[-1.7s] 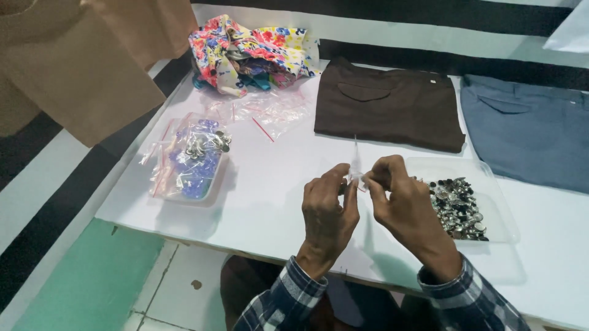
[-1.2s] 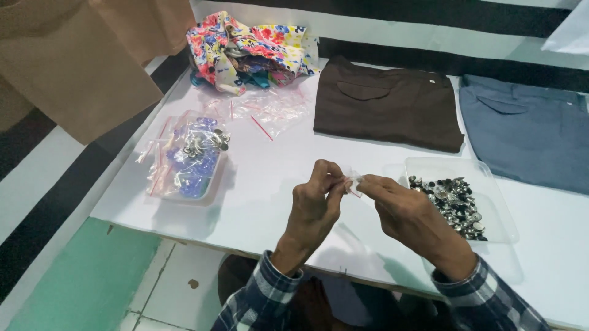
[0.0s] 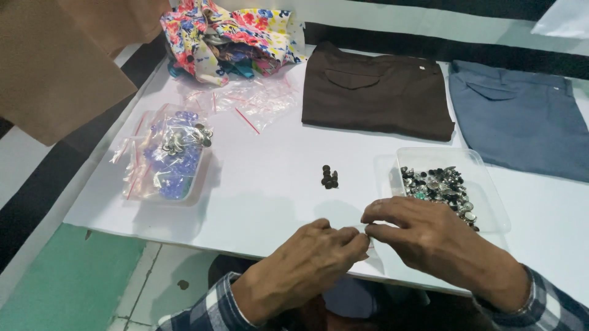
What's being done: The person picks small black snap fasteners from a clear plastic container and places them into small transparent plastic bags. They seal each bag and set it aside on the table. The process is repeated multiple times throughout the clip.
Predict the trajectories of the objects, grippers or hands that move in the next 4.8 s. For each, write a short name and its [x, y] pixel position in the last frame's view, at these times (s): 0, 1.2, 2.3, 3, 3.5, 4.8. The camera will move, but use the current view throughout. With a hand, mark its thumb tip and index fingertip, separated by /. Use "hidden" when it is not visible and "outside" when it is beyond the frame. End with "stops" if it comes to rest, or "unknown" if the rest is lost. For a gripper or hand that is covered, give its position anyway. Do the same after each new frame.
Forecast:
small clear zip bag: [370, 250] [350, 252] [298, 181] [301, 181] [306, 176] [319, 181]
left hand: [362, 253]/[356, 251] [337, 250]/[340, 252] [292, 191]/[295, 184] [298, 185]/[299, 176] [301, 177]/[305, 167] [312, 176]/[314, 169]
right hand: [379, 231]/[369, 230] [361, 252]/[364, 252] [344, 181]/[335, 174] [336, 190]/[331, 185] [340, 193]/[337, 188] [336, 169]/[326, 165]

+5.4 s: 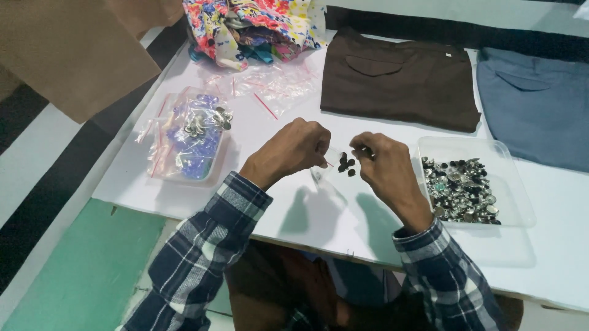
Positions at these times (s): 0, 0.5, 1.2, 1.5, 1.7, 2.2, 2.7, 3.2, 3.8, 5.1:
small clear zip bag: [323, 166] [321, 168] [310, 165] [312, 167] [315, 168] [314, 167] [313, 164] [313, 168] [310, 165] [313, 162]
bunch of black snap fasteners: [347, 165] [347, 165] [347, 165] [347, 165] [342, 162] [336, 168] [343, 161] [322, 154] [304, 172] [308, 170]
left hand: [322, 162]/[322, 156] [321, 164]/[321, 159] [309, 160]/[307, 156] [314, 163]/[314, 158] [317, 163]/[316, 157] [315, 164]/[315, 156] [314, 160]/[316, 148] [318, 161]/[320, 150] [310, 159]/[310, 150] [312, 155]/[313, 148]
right hand: [358, 152]/[352, 143] [357, 171]/[352, 165] [357, 160]/[350, 150] [359, 164]/[355, 159] [347, 171]/[341, 165] [338, 172]/[332, 169] [346, 168]/[345, 160] [333, 152]/[326, 146] [339, 165]/[336, 149] [334, 171]/[330, 166]

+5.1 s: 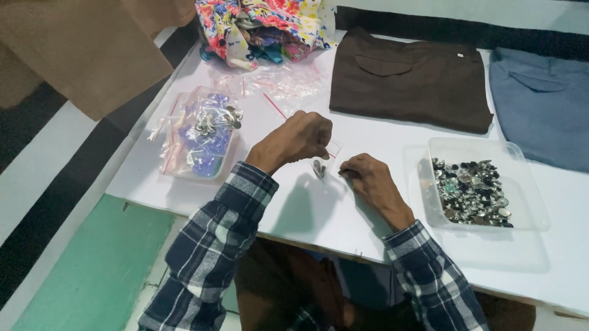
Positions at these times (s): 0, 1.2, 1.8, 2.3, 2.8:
small clear zip bag: [324, 161] [330, 157] [339, 156] [333, 150] [325, 159]
bunch of black snap fasteners: [319, 169] [328, 164] [341, 161] [334, 157] [325, 165]
left hand: [324, 154]/[325, 147] [323, 154]/[323, 145] [327, 152]/[331, 143] [329, 143]/[332, 132] [323, 142]/[327, 145]
right hand: [344, 170]/[340, 166] [349, 140]/[344, 126] [335, 145]/[330, 141] [332, 134]/[331, 133] [330, 140]/[330, 139]

